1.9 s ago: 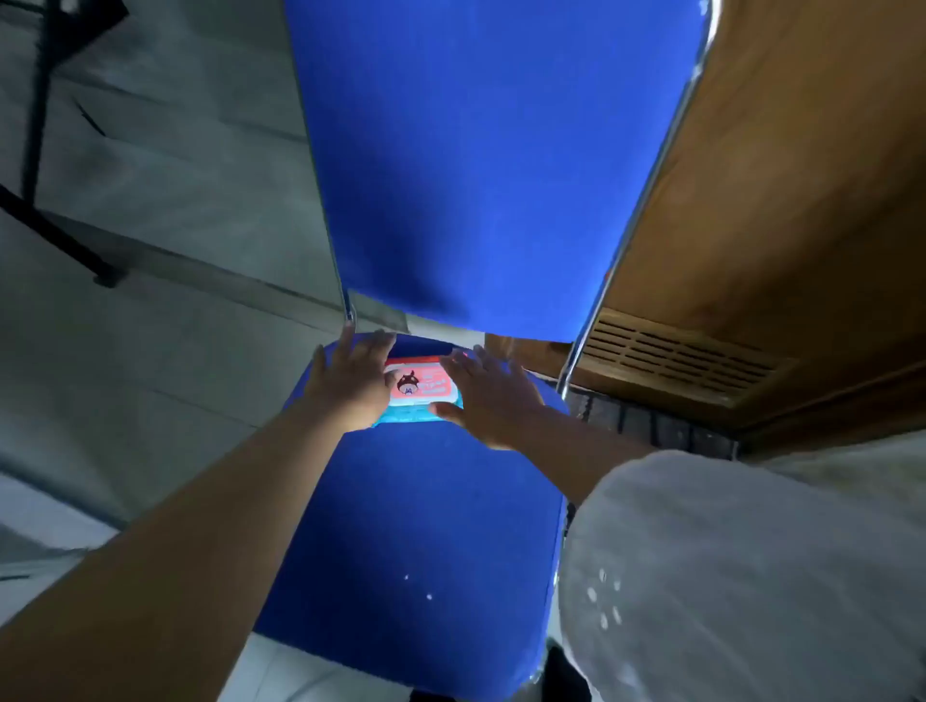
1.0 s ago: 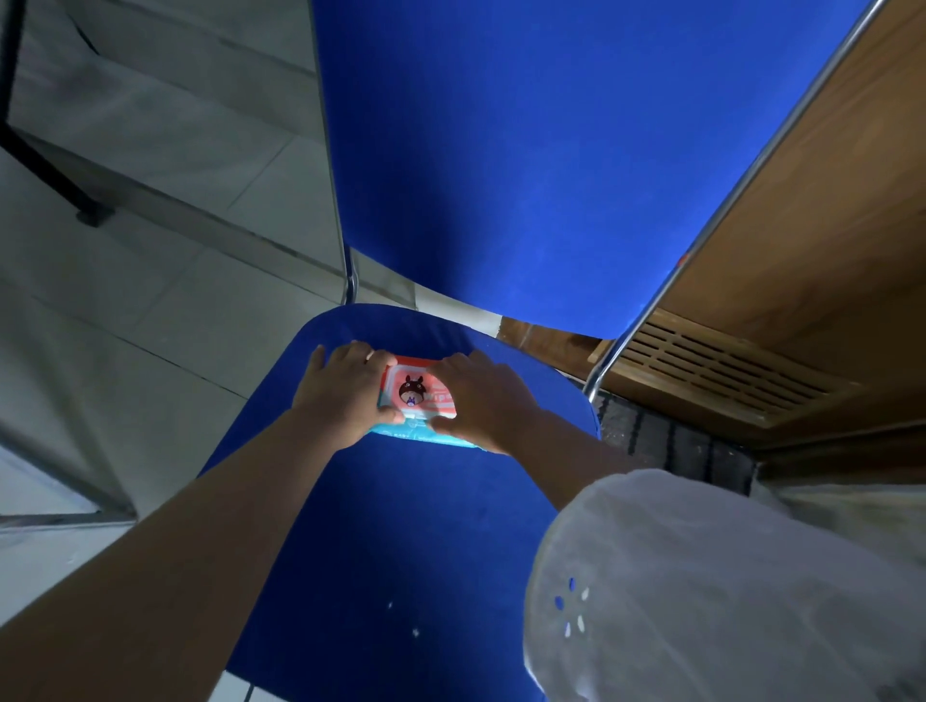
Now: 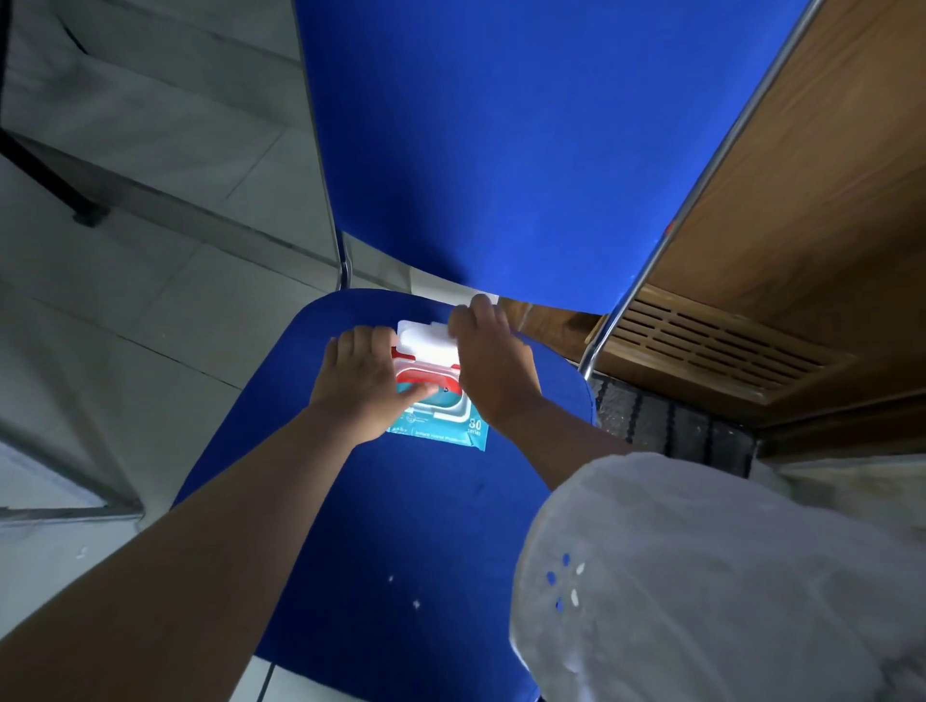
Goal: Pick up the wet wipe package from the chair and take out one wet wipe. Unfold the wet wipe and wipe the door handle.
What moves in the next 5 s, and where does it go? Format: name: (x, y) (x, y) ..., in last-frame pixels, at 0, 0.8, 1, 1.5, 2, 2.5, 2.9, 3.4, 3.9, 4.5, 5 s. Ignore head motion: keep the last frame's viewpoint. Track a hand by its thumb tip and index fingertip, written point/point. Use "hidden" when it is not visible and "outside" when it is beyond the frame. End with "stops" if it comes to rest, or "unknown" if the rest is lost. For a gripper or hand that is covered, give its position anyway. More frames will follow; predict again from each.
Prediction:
red and teal wet wipe package: (433, 397) (437, 399) (431, 397) (414, 399) (429, 398) (433, 397) (432, 393) (429, 394) (432, 401) (512, 499) hidden
white wet wipe: hidden hidden (410, 377) (394, 376) (408, 371) (454, 352) (460, 360) (499, 438) (457, 411) hidden hidden
left hand: (431, 384)/(387, 333) (421, 350)/(411, 342) (395, 349)/(392, 353) (384, 351)/(380, 355) (387, 349)/(383, 354) (422, 362)/(415, 363) (379, 342)/(385, 335) (413, 413)/(425, 374) (432, 387)/(435, 384) unknown
right hand: (475, 348)/(461, 320) (458, 390)/(455, 346) (447, 373)/(438, 356) (427, 378)/(415, 364) (416, 390)/(425, 373) (467, 336)/(463, 341) (466, 350)/(459, 358) (473, 413)/(435, 381) (444, 393)/(435, 375) unknown

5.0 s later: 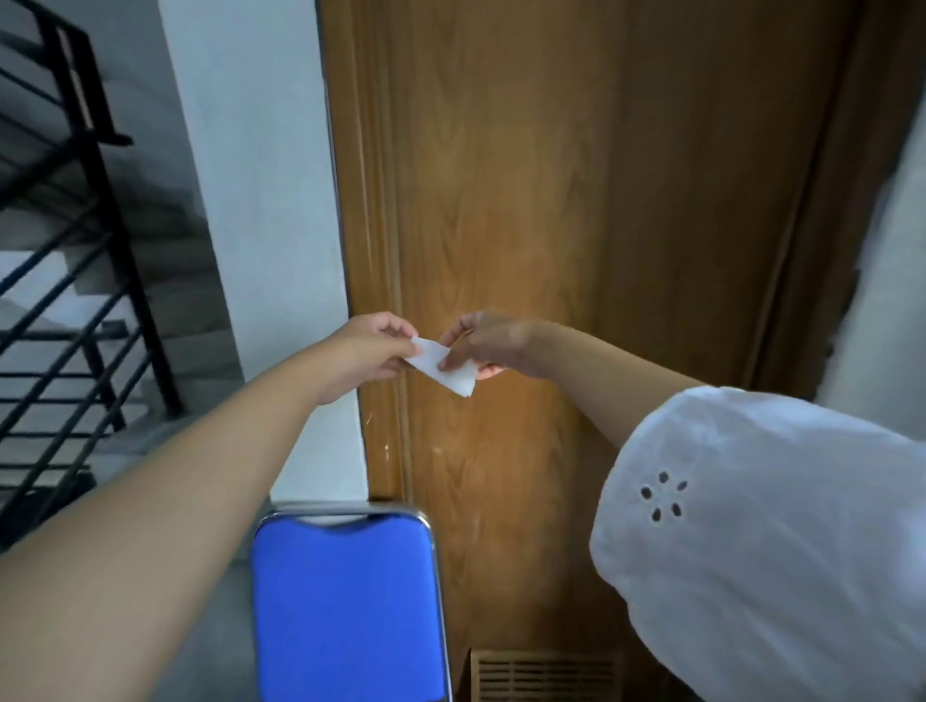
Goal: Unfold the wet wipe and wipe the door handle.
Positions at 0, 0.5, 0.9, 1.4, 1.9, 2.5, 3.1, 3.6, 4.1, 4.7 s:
white wet wipe: (444, 366) (542, 352) (600, 373) (671, 380) (706, 392) (697, 387) (698, 385) (691, 386) (677, 378) (654, 377)
left hand: (421, 350)/(419, 341) (519, 351)/(516, 306) (589, 357)/(580, 335) (663, 365)/(648, 349) (704, 392)/(677, 354) (695, 360)/(679, 372) (701, 384)/(693, 385) (710, 380)/(706, 381) (689, 368)/(676, 356) (665, 375)/(658, 357)
right hand: (439, 370)/(438, 354) (545, 359)/(553, 345) (594, 367)/(595, 342) (671, 373)/(665, 370) (711, 370)/(710, 368) (708, 375)/(703, 370) (715, 350)/(713, 341) (722, 344)/(718, 346) (710, 364)/(712, 351) (669, 378)/(669, 363)

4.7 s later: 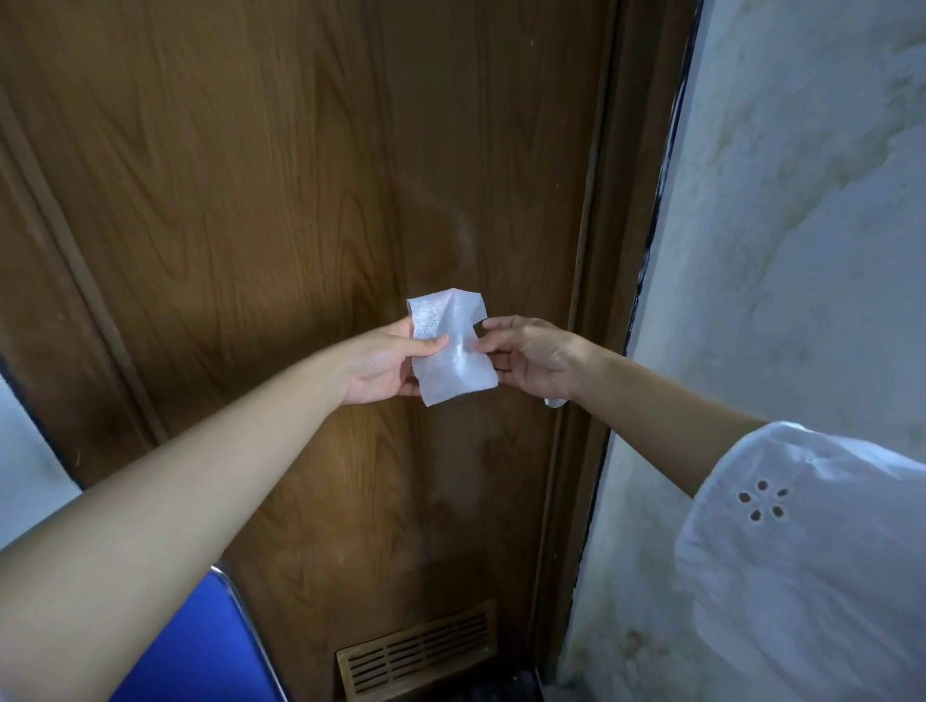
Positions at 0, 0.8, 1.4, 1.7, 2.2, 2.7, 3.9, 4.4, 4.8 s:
white wet wipe: (451, 346) (488, 397) (550, 394) (550, 387) (548, 391) (550, 384) (547, 387) (564, 390) (548, 387)
left hand: (459, 343)/(460, 318) (475, 381)/(461, 343) (539, 393)/(532, 365) (535, 381)/(530, 363) (532, 386)/(536, 377) (545, 383)/(544, 375) (534, 389)/(538, 378) (549, 396)/(559, 366) (541, 415)/(545, 376)
right hand: (466, 347)/(467, 327) (500, 387)/(495, 376) (570, 369)/(564, 374) (562, 363)/(565, 348) (558, 376)/(561, 360) (546, 383)/(541, 370) (546, 378)/(540, 372) (585, 368)/(553, 376) (587, 362)/(579, 379)

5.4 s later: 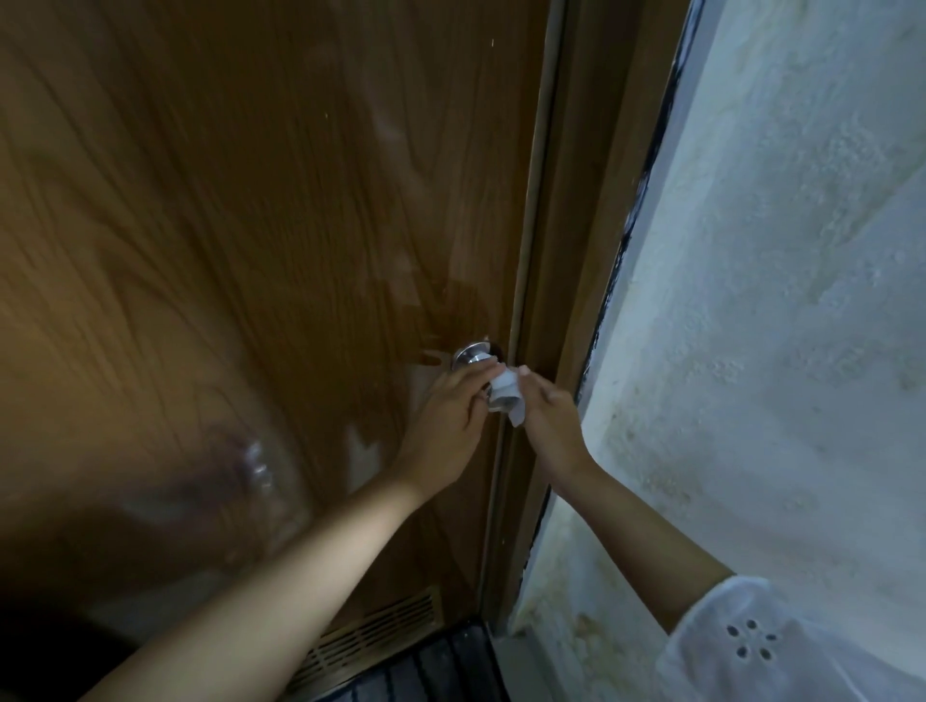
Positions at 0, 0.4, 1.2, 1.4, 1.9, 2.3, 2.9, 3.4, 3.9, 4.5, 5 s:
white wet wipe: (506, 392) (475, 372) (499, 402) (489, 416) (503, 406) (507, 394) (506, 396) (504, 354) (472, 364) (472, 358) (487, 357)
left hand: (480, 390)/(499, 357) (447, 401)/(467, 388) (474, 410)/(488, 364) (476, 401)/(487, 366) (484, 404)/(489, 366) (479, 404)/(488, 367) (480, 403)/(489, 367) (467, 400)/(474, 370) (454, 403)/(462, 363) (458, 404)/(475, 362) (478, 353)/(485, 321)
right hand: (520, 373)/(500, 376) (481, 381)/(471, 366) (517, 381)/(514, 379) (496, 396)/(499, 395) (511, 389)/(520, 387) (523, 376)/(527, 371) (515, 393)/(517, 388) (514, 357)/(509, 350) (481, 365)/(478, 370) (482, 355)/(478, 356) (509, 344)/(491, 364)

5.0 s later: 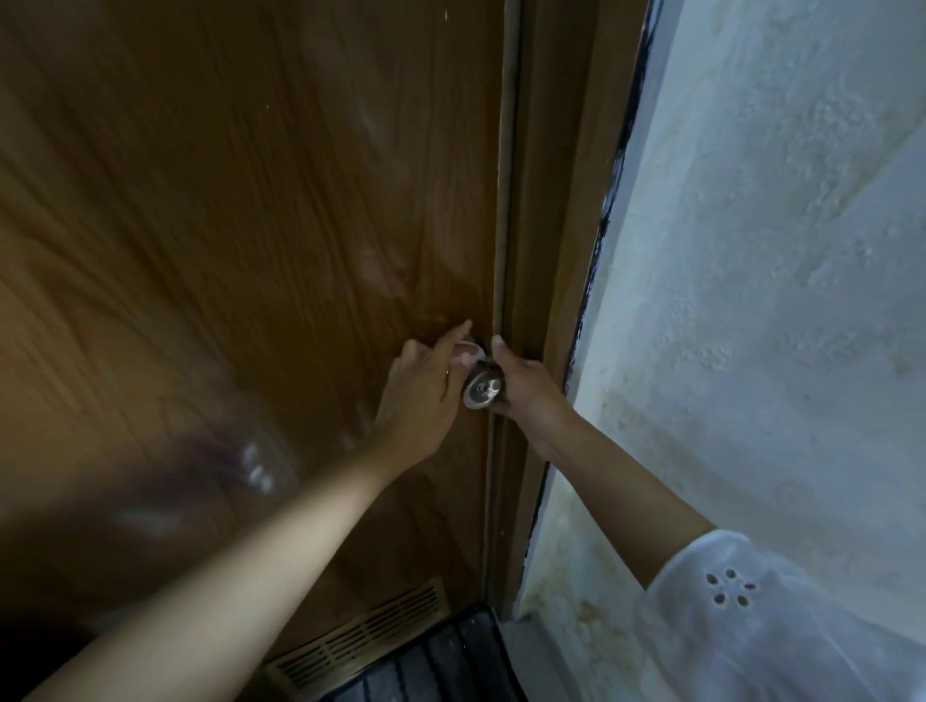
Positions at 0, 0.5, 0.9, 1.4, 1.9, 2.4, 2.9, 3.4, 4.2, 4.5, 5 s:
white wet wipe: (469, 353) (466, 353) (460, 353) (452, 360) (476, 350) (471, 354) (458, 382) (492, 374) (486, 382) (485, 411) (459, 365)
left hand: (459, 350)/(465, 316) (474, 385)/(477, 345) (462, 416)/(473, 376) (454, 387)/(488, 380) (468, 346)/(474, 333) (468, 374)/(480, 354) (445, 390)/(451, 382) (476, 408)/(496, 388) (443, 402)/(460, 370) (441, 405)/(459, 372) (440, 409)/(434, 368)
right hand: (491, 338)/(474, 360) (507, 336)/(469, 361) (448, 367)/(457, 357) (432, 391)/(451, 388) (507, 360)/(462, 372) (500, 345)/(466, 362) (460, 388)/(467, 374) (493, 366)/(502, 373) (492, 373)/(497, 374) (500, 399)/(498, 395) (463, 331)/(463, 332)

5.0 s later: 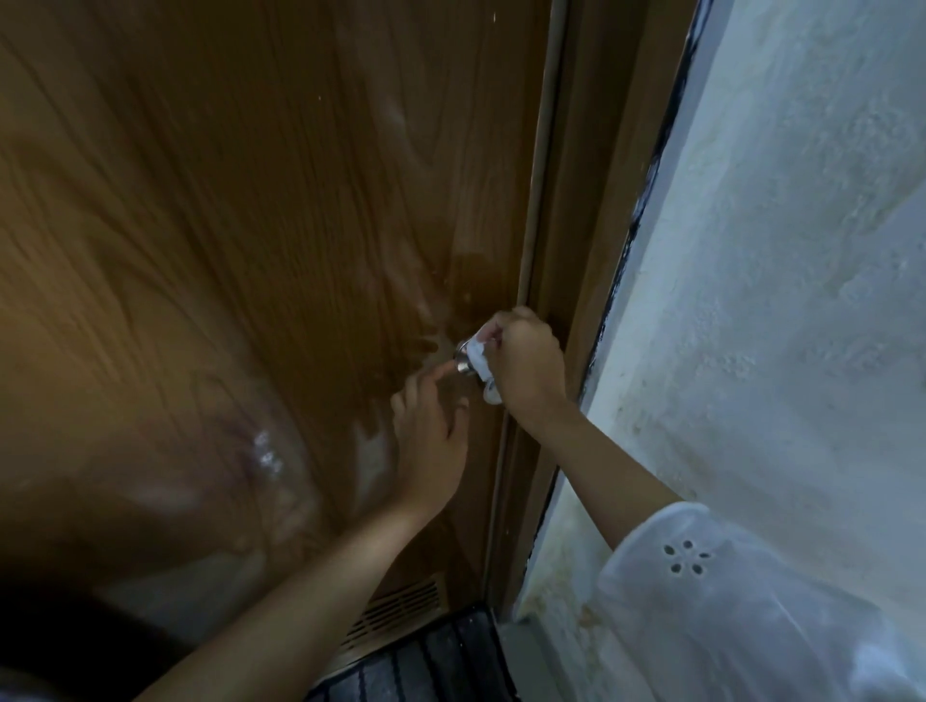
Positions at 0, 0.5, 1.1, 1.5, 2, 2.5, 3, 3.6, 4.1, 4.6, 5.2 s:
white wet wipe: (479, 360) (482, 354) (470, 370) (468, 352) (475, 347) (515, 356) (507, 391) (497, 371) (518, 373) (493, 376) (504, 375)
left hand: (459, 402)/(455, 362) (457, 396)/(459, 355) (458, 391)/(462, 352) (456, 396)/(461, 361) (442, 402)/(461, 362) (477, 390)/(488, 351) (501, 396)/(504, 363) (485, 389)/(479, 360) (504, 374)/(524, 347) (482, 369)/(493, 349) (498, 368)/(509, 346)
right hand: (485, 327)/(485, 328) (499, 335)/(496, 334) (503, 357)/(468, 369) (468, 348)/(472, 345) (486, 336)/(480, 338) (519, 363)/(510, 363) (509, 402)/(509, 396) (492, 376)/(497, 371) (522, 367)/(522, 358) (488, 373)/(491, 363) (509, 364)/(509, 360)

